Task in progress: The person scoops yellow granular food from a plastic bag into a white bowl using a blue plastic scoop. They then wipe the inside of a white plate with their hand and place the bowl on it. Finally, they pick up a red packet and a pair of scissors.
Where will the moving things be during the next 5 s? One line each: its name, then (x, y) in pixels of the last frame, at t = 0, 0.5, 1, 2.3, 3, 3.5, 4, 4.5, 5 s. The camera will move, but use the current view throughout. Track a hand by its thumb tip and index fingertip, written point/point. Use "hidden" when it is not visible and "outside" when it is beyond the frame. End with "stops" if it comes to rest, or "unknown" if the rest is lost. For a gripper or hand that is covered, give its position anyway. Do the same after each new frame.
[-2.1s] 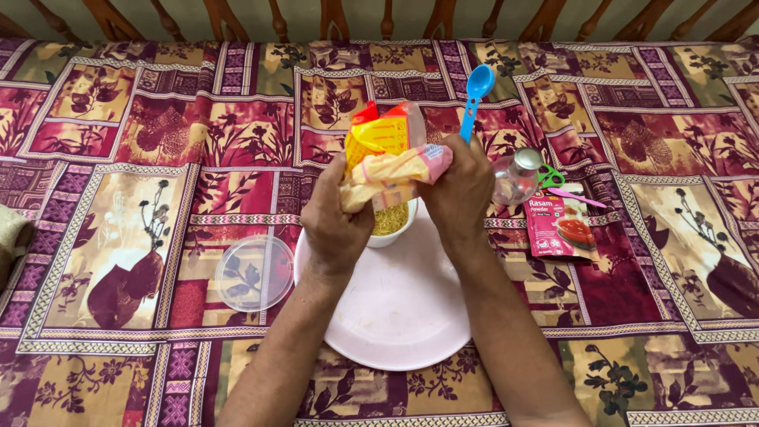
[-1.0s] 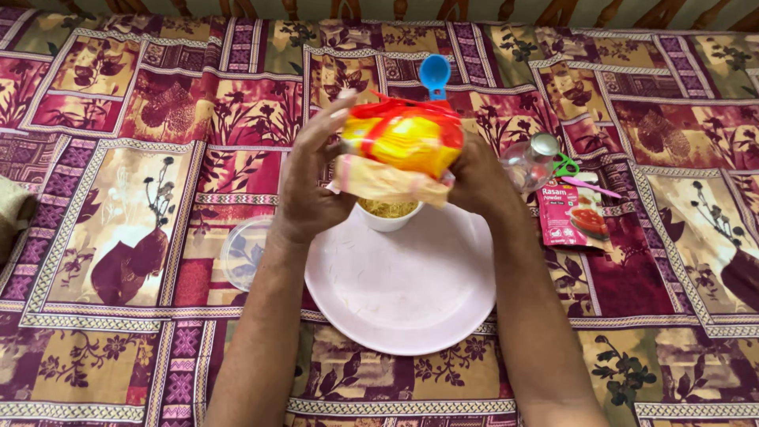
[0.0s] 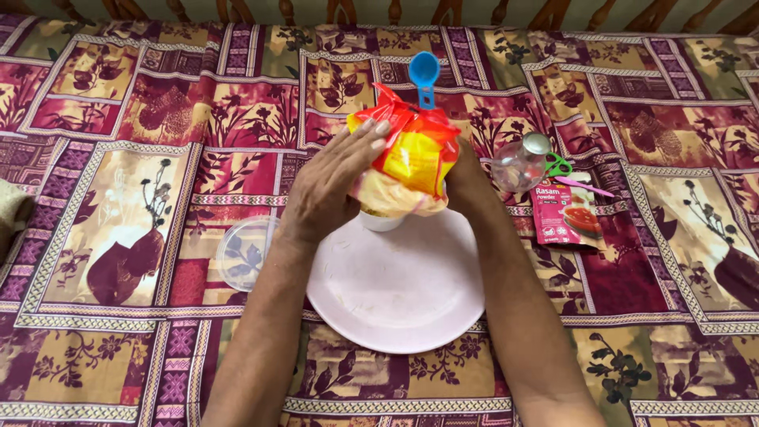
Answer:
red, yellow and pink plastic food bag: (403, 157) (401, 158) (398, 156) (362, 171) (338, 152) (371, 150) (370, 182) (374, 169) (379, 174)
blue plastic scoop: (426, 87) (427, 85) (426, 89) (431, 89) (449, 93) (489, 72) (468, 78) (447, 100) (447, 95)
left hand: (373, 167)/(382, 135) (386, 175)/(368, 131) (382, 166)/(365, 119) (332, 152)/(342, 138) (336, 148)/(331, 130) (301, 143)/(329, 122) (348, 151)/(365, 142) (340, 135)/(350, 114) (362, 163)/(359, 115)
right hand: (427, 139)/(411, 131) (405, 168)/(405, 142) (407, 176)/(403, 150) (411, 165)/(408, 156) (400, 150)/(408, 144) (443, 130)/(448, 129) (413, 145)/(421, 133) (407, 159)/(412, 156) (409, 152)/(414, 153)

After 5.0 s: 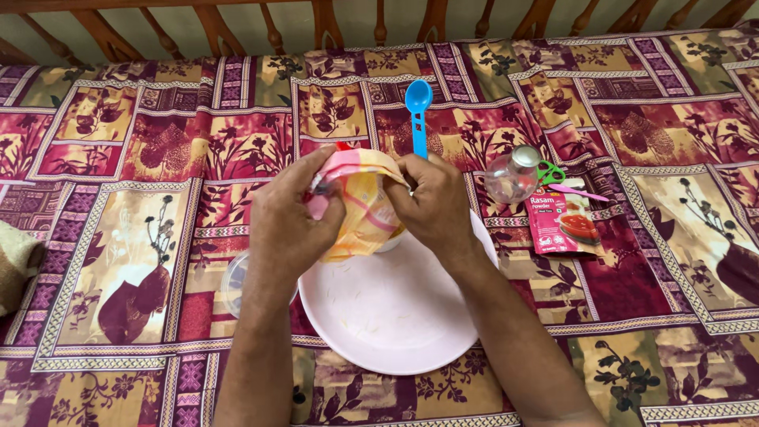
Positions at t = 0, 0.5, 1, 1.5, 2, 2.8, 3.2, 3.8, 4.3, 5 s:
red, yellow and pink plastic food bag: (358, 199) (359, 161) (373, 168) (372, 174) (371, 153) (298, 148) (212, 159) (235, 148) (296, 130) (339, 151)
blue plastic scoop: (419, 116) (420, 113) (455, 111) (425, 112) (431, 95) (423, 118) (398, 128) (397, 124) (424, 111) (409, 130)
left hand: (339, 191)/(332, 145) (326, 177)/(304, 136) (355, 200)/(327, 126) (355, 198)/(338, 148) (353, 184)/(324, 136) (265, 159)/(258, 142) (179, 165)/(153, 174) (283, 164)/(210, 149) (289, 188)/(273, 145) (282, 153)/(296, 130)
right hand: (386, 174)/(393, 174) (383, 183)/(384, 164) (405, 167)/(408, 140) (398, 179)/(405, 163) (407, 166)/(415, 159) (394, 182)/(387, 149) (402, 181)/(384, 177) (403, 173)/(384, 172) (409, 156)/(393, 151) (380, 171)/(378, 175)

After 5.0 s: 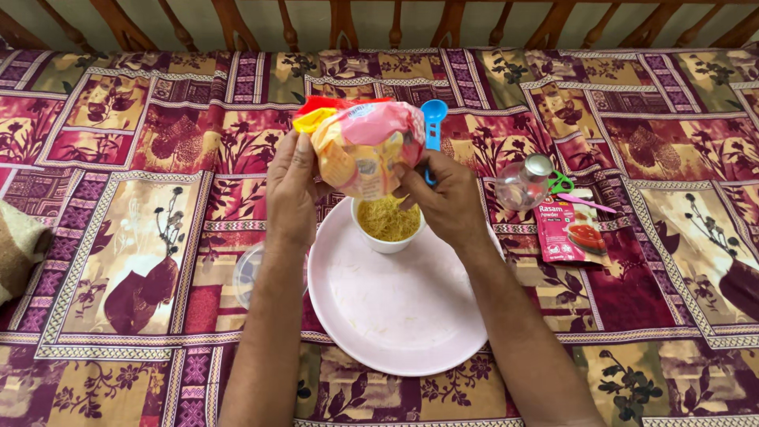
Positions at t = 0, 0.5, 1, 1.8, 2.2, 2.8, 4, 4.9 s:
red, yellow and pink plastic food bag: (362, 145) (401, 152) (410, 157) (409, 144) (405, 144) (409, 145) (404, 168) (256, 118)
blue plastic scoop: (433, 128) (482, 93) (496, 110) (475, 102) (470, 122) (463, 101) (455, 104) (480, 115)
left hand: (305, 144)/(320, 121) (352, 153)/(358, 131) (376, 188)/(365, 130) (368, 165)/(355, 132) (345, 155)/(343, 139) (368, 167)/(359, 158) (383, 184)/(358, 164) (237, 140)/(218, 146)
right hand: (401, 168)/(398, 171) (428, 168)/(437, 130) (440, 163)/(449, 129) (444, 161)/(442, 145) (463, 158)/(450, 155) (433, 165)/(443, 155) (418, 193)/(431, 161) (435, 157)/(438, 141)

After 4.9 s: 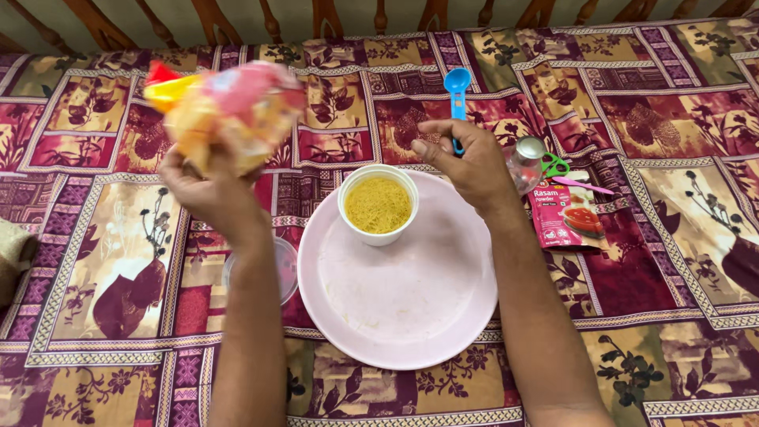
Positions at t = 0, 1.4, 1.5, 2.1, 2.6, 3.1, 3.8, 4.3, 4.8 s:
red, yellow and pink plastic food bag: (228, 116) (185, 179) stops
blue plastic scoop: (458, 102) (425, 122) (436, 106) (456, 112) (348, 173) (264, 169) (262, 189) stops
white bowl of yellow food: (378, 205) (384, 170) (389, 148) (403, 132) (397, 134) (397, 134) (397, 134) (400, 142) (403, 151)
large pinkish-white plate: (397, 272) (397, 272) (397, 272) (397, 272) (397, 272) (397, 272) (375, 265) (328, 123) (285, 72)
left hand: (212, 141)/(194, 147) (292, 138)/(304, 131) (305, 140)/(315, 136) (350, 190)/(337, 192) (366, 171)/(373, 183) (303, 177)/(276, 182) (299, 194)/(303, 203) (253, 165)/(261, 152) (260, 140)/(260, 136)
right hand: (416, 148)/(419, 131) (420, 151)/(422, 177) (427, 131)/(428, 160) (433, 123)/(440, 150) (355, 223)/(347, 226) (425, 212)/(436, 189) (451, 188)/(451, 191) (495, 42)/(461, 78) (428, 157)/(431, 133)

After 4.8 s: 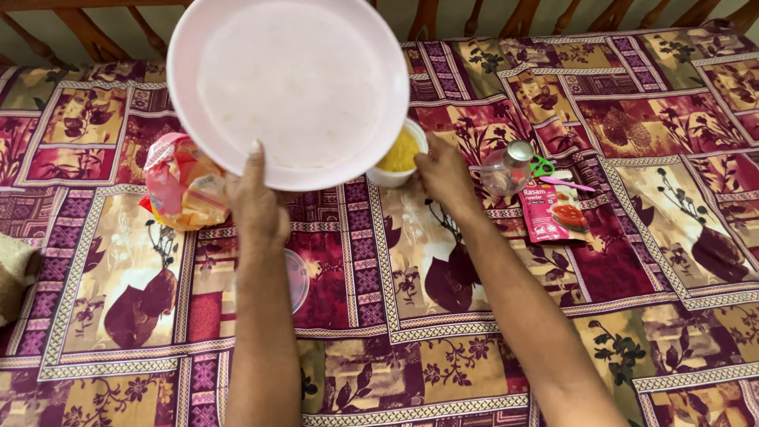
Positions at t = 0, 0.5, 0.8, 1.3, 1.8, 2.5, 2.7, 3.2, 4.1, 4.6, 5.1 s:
white bowl of yellow food: (397, 153) (390, 220) (388, 220) (388, 220) (388, 220) (388, 220) (388, 220) (388, 220) (388, 220) (388, 220) (339, 232)
large pinkish-white plate: (288, 77) (348, 89) (362, 90) (358, 89) (381, 103) (356, 88) (355, 83) (364, 84) (341, 75) (401, 83) (387, 96)
left hand: (256, 145)/(254, 141) (305, 151)/(307, 153) (302, 155)/(321, 148) (287, 157)/(309, 141) (292, 156)/(325, 160) (278, 161)/(296, 137) (281, 163)/(296, 140) (288, 165)/(320, 152) (271, 169)/(288, 142) (343, 205)/(329, 127) (352, 256)/(328, 186)
right hand: (420, 159)/(421, 136) (419, 220)/(418, 194) (454, 161)/(463, 153) (351, 119)/(384, 37) (322, 177)/(295, 137) (404, 172)/(405, 154) (390, 195)/(379, 182) (379, 219)/(358, 201) (409, 209)/(389, 194) (480, 142)/(525, 102) (462, 149)/(504, 111)

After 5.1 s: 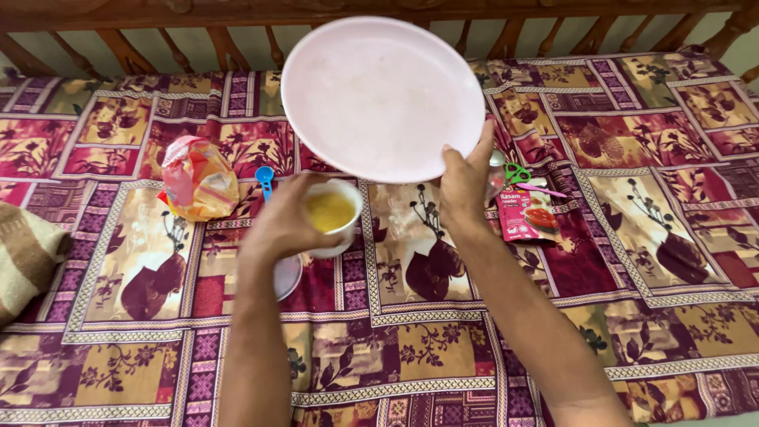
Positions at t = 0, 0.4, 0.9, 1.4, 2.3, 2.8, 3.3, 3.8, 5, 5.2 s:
blue plastic scoop: (267, 186) (267, 186) (267, 186) (267, 186) (267, 186) (267, 186) (267, 186) (267, 186) (192, 236) (145, 232)
white bowl of yellow food: (328, 216) (302, 203) (380, 192) (382, 195) (382, 195) (382, 195) (352, 194) (181, 260) (138, 274) (138, 274)
large pinkish-white plate: (382, 100) (374, 191) (378, 225) stops
clear round plastic lid: (285, 274) (285, 274) (285, 274) (257, 264) (383, 185) (383, 190) (352, 189) (179, 257) (136, 270) (136, 270)
left hand: (342, 241)/(324, 178) (317, 241)/(289, 168) (393, 216)/(357, 139) (104, 161)/(140, 114) (359, 157)/(364, 146) (365, 173)/(371, 158) (334, 170)/(344, 149) (158, 204)/(154, 185) (127, 152)/(111, 147) (191, 138)/(177, 134)
right hand: (446, 148)/(487, 115) (426, 217)/(457, 179) (438, 250)/(458, 225) (272, 294)/(265, 285) (409, 160)/(403, 151) (407, 167)/(398, 161) (377, 174)/(365, 163) (194, 235)/(196, 229) (183, 244)/(174, 225) (259, 228)/(254, 200)

